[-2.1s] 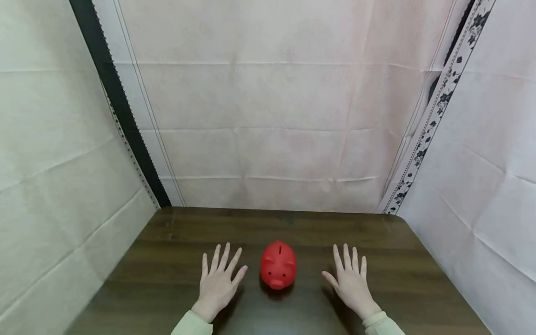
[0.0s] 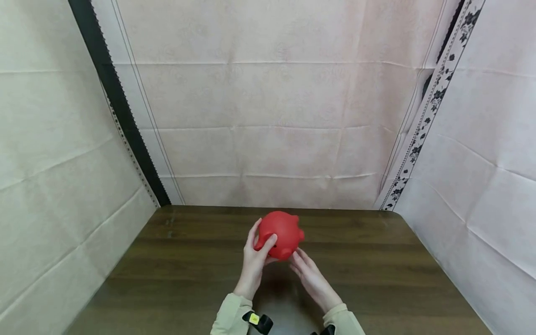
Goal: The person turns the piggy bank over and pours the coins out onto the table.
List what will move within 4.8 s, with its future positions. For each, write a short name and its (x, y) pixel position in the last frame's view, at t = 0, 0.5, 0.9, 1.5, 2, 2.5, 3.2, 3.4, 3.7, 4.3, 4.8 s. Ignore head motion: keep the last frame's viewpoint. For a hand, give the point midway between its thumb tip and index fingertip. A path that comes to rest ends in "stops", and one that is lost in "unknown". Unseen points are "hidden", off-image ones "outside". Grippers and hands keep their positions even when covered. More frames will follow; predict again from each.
red piggy bank: (280, 234) (287, 237) (292, 243) (288, 252) (282, 260) (282, 261) (282, 261) (282, 259) (282, 256) (282, 259) (283, 261)
black round plug: hidden (299, 221) (298, 230) (291, 241) (283, 248) (281, 249) (284, 249) (283, 247) (282, 245) (284, 247) (285, 251)
left hand: (267, 229) (270, 239) (273, 244) (276, 248) (275, 252) (275, 254) (276, 253) (275, 252) (275, 250) (278, 252) (280, 256)

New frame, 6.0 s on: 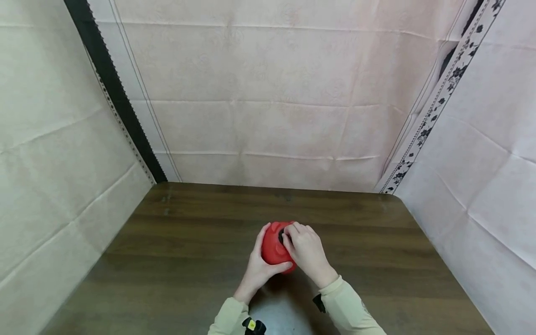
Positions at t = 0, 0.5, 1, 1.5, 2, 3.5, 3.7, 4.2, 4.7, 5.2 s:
red piggy bank: (280, 247) (281, 244) (283, 246) (283, 246) (281, 250) (285, 254) (285, 254) (287, 259) (287, 254) (285, 253)
black round plug: (283, 236) (284, 237) (287, 238) (286, 239) (284, 240) (289, 245) (289, 244) (290, 250) (292, 246) (290, 245)
left hand: (278, 243) (279, 243) (281, 244) (281, 245) (279, 245) (283, 248) stops
right hand: (282, 237) (284, 237) (288, 241) (287, 242) (285, 243) (289, 246) stops

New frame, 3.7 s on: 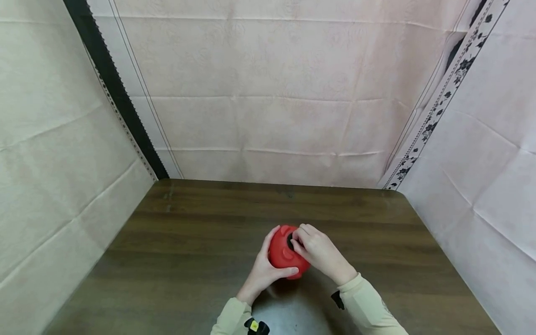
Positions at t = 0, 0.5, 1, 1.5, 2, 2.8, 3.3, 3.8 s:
black round plug: (291, 242) (293, 248) (294, 244) (293, 243) (295, 242) (295, 241) (296, 246) (301, 248)

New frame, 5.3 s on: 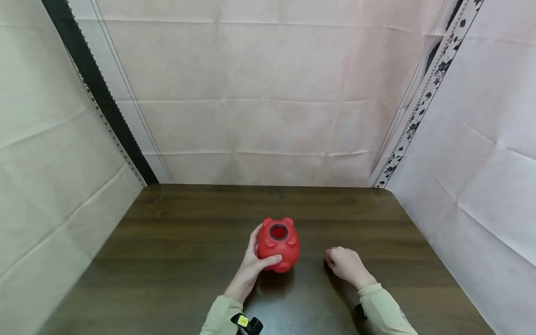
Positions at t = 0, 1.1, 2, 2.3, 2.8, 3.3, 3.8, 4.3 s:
red piggy bank: (278, 245) (273, 246) (265, 225) (268, 226) (267, 227) (267, 231) (271, 222) (274, 231)
left hand: (270, 239) (262, 241) (258, 236) (256, 231) (252, 225) (253, 227) (260, 229) (264, 233)
right hand: (332, 264) (254, 245) (265, 218) (279, 223) (282, 223) (277, 234) (281, 231) (282, 235)

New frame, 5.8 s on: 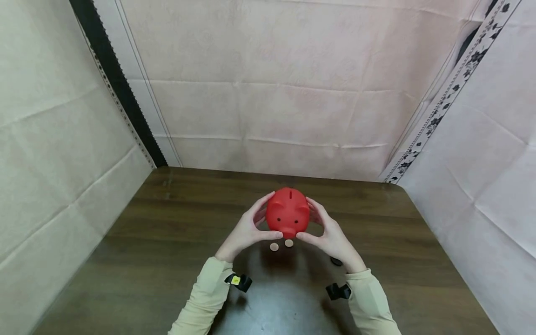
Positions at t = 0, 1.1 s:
red piggy bank: (288, 212) (270, 214)
left hand: (276, 214) (259, 214)
right hand: (299, 218) (281, 216)

